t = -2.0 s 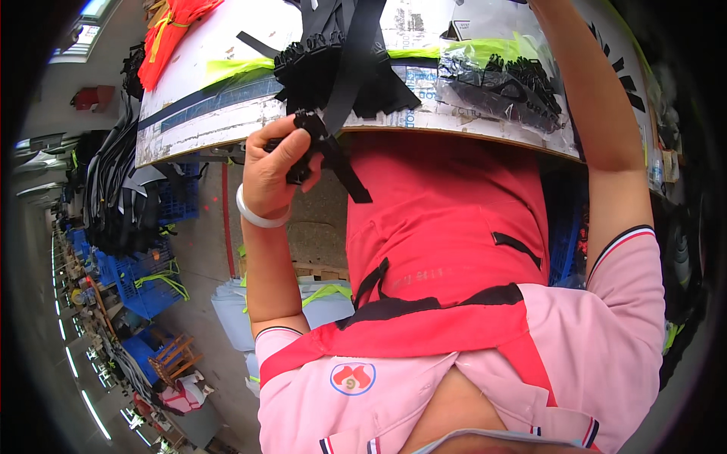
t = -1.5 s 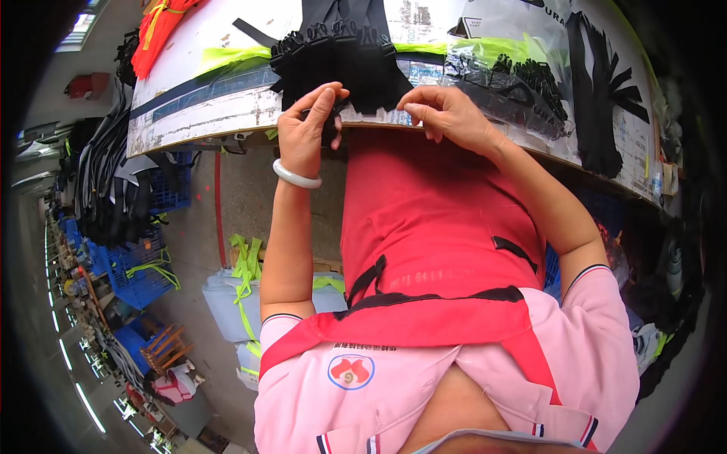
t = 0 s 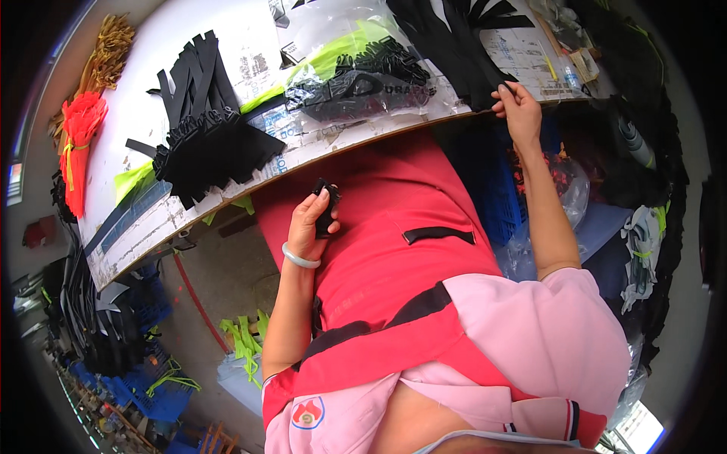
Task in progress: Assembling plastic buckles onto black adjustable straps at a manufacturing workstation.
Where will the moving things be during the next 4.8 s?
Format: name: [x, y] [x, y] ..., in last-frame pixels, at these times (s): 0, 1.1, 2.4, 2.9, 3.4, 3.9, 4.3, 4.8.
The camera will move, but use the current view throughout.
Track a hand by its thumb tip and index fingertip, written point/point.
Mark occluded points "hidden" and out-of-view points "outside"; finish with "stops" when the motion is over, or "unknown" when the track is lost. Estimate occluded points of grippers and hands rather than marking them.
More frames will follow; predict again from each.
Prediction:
black webbing strap: [477, 51] [355, 132] [270, 234] [283, 256] [278, 231] [276, 166] [321, 237] [299, 246]
black plastic buckle: [325, 190] hidden [224, 232] [243, 229] [264, 213] [251, 226] [255, 220] [264, 223]
left hand: [323, 192]/[333, 190] [276, 224]/[270, 219] [229, 237]/[238, 234] [249, 237]/[252, 231] [266, 227]/[254, 217] [249, 229]/[261, 232] [255, 223]/[264, 224] [268, 234]/[264, 224]
right hand: [499, 88]/[496, 87] [359, 65]/[347, 70] [235, 219]/[245, 220] [257, 233]/[271, 239] [265, 207]/[263, 204] [281, 58]/[234, 67] [278, 222]/[289, 226] [265, 215]/[275, 221]

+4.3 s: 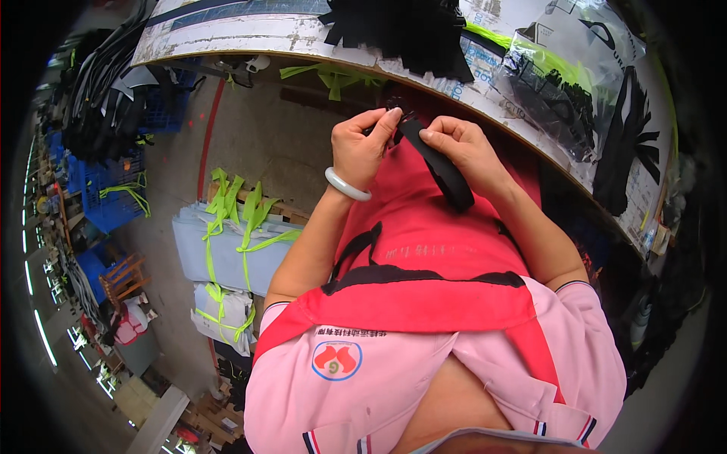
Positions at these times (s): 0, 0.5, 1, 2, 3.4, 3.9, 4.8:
black webbing strap: [448, 178] [423, 169] outside hidden hidden hidden hidden
black plastic buckle: [396, 111] [409, 122] outside hidden hidden hidden hidden
black webbing strap: hidden hidden hidden hidden [565, 155] [488, 185] [462, 156]
black plastic buckle: hidden hidden hidden [459, 115] [484, 181] [477, 111] [480, 127]
left hand: [395, 113]/[400, 121] [404, 134]/[407, 122] outside [445, 119]/[445, 91] [479, 179]/[481, 174] [469, 118]/[472, 116] [466, 133]/[472, 119]
right hand: [425, 133]/[428, 145] [420, 117]/[418, 129] unknown

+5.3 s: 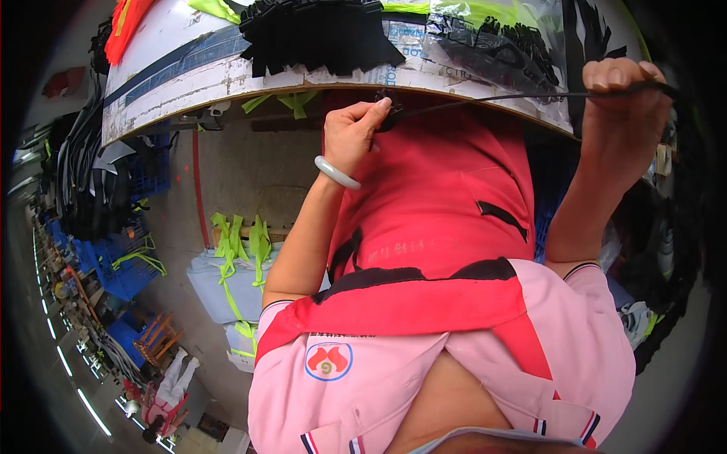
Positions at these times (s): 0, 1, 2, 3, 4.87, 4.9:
black webbing strap: [523, 95] [392, 164] hidden hidden hidden hidden
black plastic buckle: [387, 107] [374, 120] hidden hidden hidden hidden
black plastic buckle: hidden hidden hidden [407, 116] [416, 101] [415, 101]
left hand: [387, 103]/[391, 114] [366, 129]/[370, 122] [366, 86]/[384, 84] [411, 120]/[414, 124] [411, 117]/[415, 104] [411, 119]/[415, 106]
right hand: [660, 100]/[639, 67] [382, 104]/[388, 112] [371, 127]/[369, 127] [569, 114]/[572, 104] [433, 106]/[423, 109] [433, 105]/[423, 107]

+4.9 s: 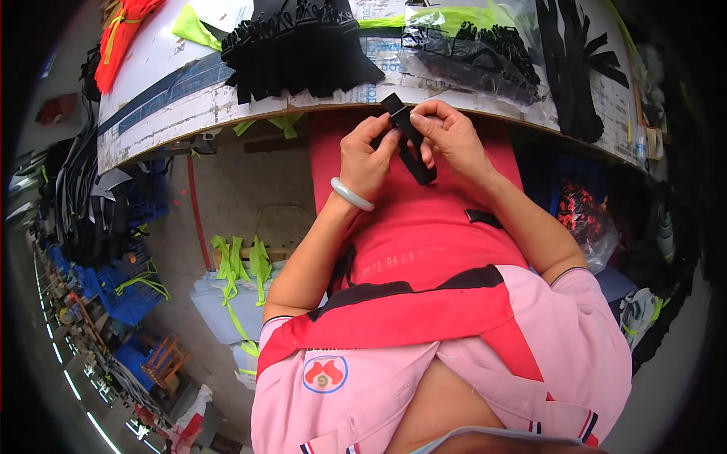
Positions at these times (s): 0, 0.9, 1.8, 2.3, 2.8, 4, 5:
black webbing strap: [416, 162] [434, 171] [372, 201] [346, 225] [239, 30] hidden hidden
black plastic buckle: [399, 116] [379, 111] [378, 127] [362, 169] [214, 63] hidden hidden
black plastic buckle: hidden hidden hidden hidden hidden [371, 134] [452, 131]
left hand: [396, 134]/[399, 120] [379, 119]/[386, 121] [369, 127]/[377, 121] [351, 171]/[358, 167] [198, 79]/[211, 65] [384, 146]/[384, 135] [457, 132]/[464, 132]
right hand: [416, 119]/[407, 121] [411, 129]/[415, 138] [393, 132]/[394, 140] [367, 169]/[375, 176] unknown

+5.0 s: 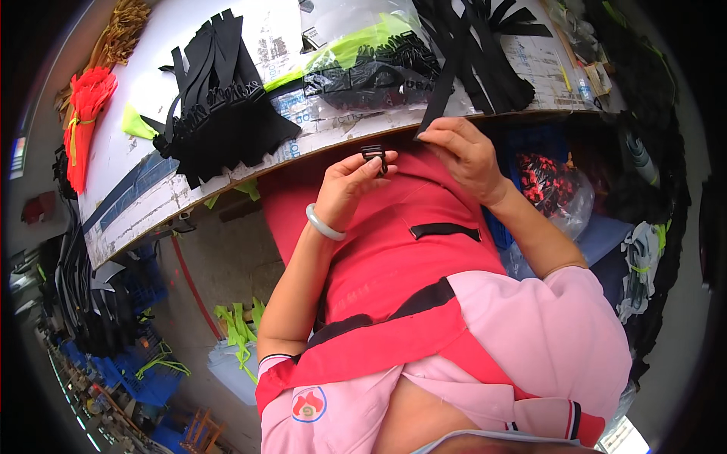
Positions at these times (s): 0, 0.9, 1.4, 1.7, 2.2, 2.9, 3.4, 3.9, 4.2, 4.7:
black webbing strap: [446, 77] [382, 196] [349, 209] [340, 197] [401, 185] [357, 207] [289, 192] hidden hidden hidden
black plastic buckle: [374, 157] [296, 170] [315, 163] [323, 173] [300, 172] [295, 169] [293, 219] hidden hidden hidden
left hand: [378, 156]/[387, 153] [299, 183]/[301, 178] [322, 177]/[324, 165] [309, 177]/[317, 167] [299, 175]/[306, 174] [296, 177]/[296, 169] [288, 228]/[292, 215] [165, 135]/[165, 128] [167, 145]/[159, 144] [401, 51]/[383, 30]
right hand: [434, 147]/[429, 137] [388, 127]/[382, 133] [339, 172]/[333, 175] [338, 169]/[331, 166] [384, 66]/[369, 76] [324, 179]/[332, 192] [274, 142]/[289, 144] [232, 95]/[232, 100] [326, 157]/[325, 163] [359, 194]/[355, 194]

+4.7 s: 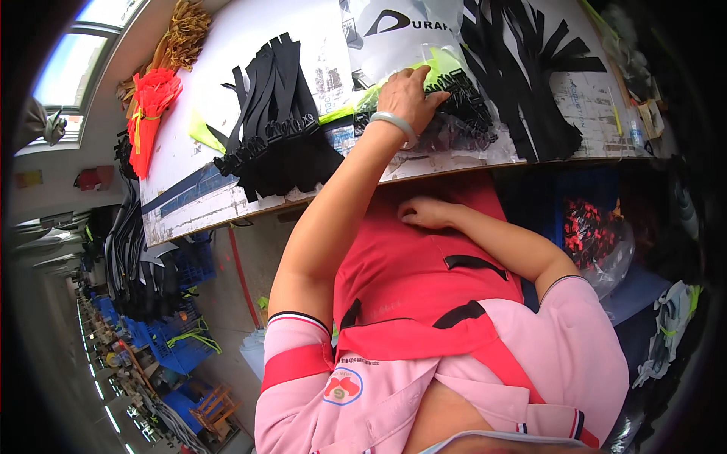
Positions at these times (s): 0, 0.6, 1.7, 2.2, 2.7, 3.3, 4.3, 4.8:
handful of black plastic buckles: hidden [425, 75] hidden [379, 229] [395, 229] [380, 247] [378, 241] [390, 237]
black plastic buckle: hidden hidden hidden hidden [390, 197] [384, 218] [383, 205] [404, 205]
black webbing strap: hidden hidden hidden hidden hidden hidden [504, 78] [460, 157]
left hand: [449, 93]/[433, 69] [443, 81]/[437, 73] [360, 192]/[359, 192] [373, 203]/[388, 207] [393, 211]/[401, 202] [390, 226]/[392, 228] [381, 211]/[389, 215] [402, 216]/[407, 213]
right hand: [404, 223]/[402, 221] [400, 203]/[399, 206] [359, 235]/[344, 226] [383, 214]/[378, 210] [395, 199]/[387, 190] [389, 214]/[390, 218] [538, 120]/[532, 119] [426, 198]/[423, 206]

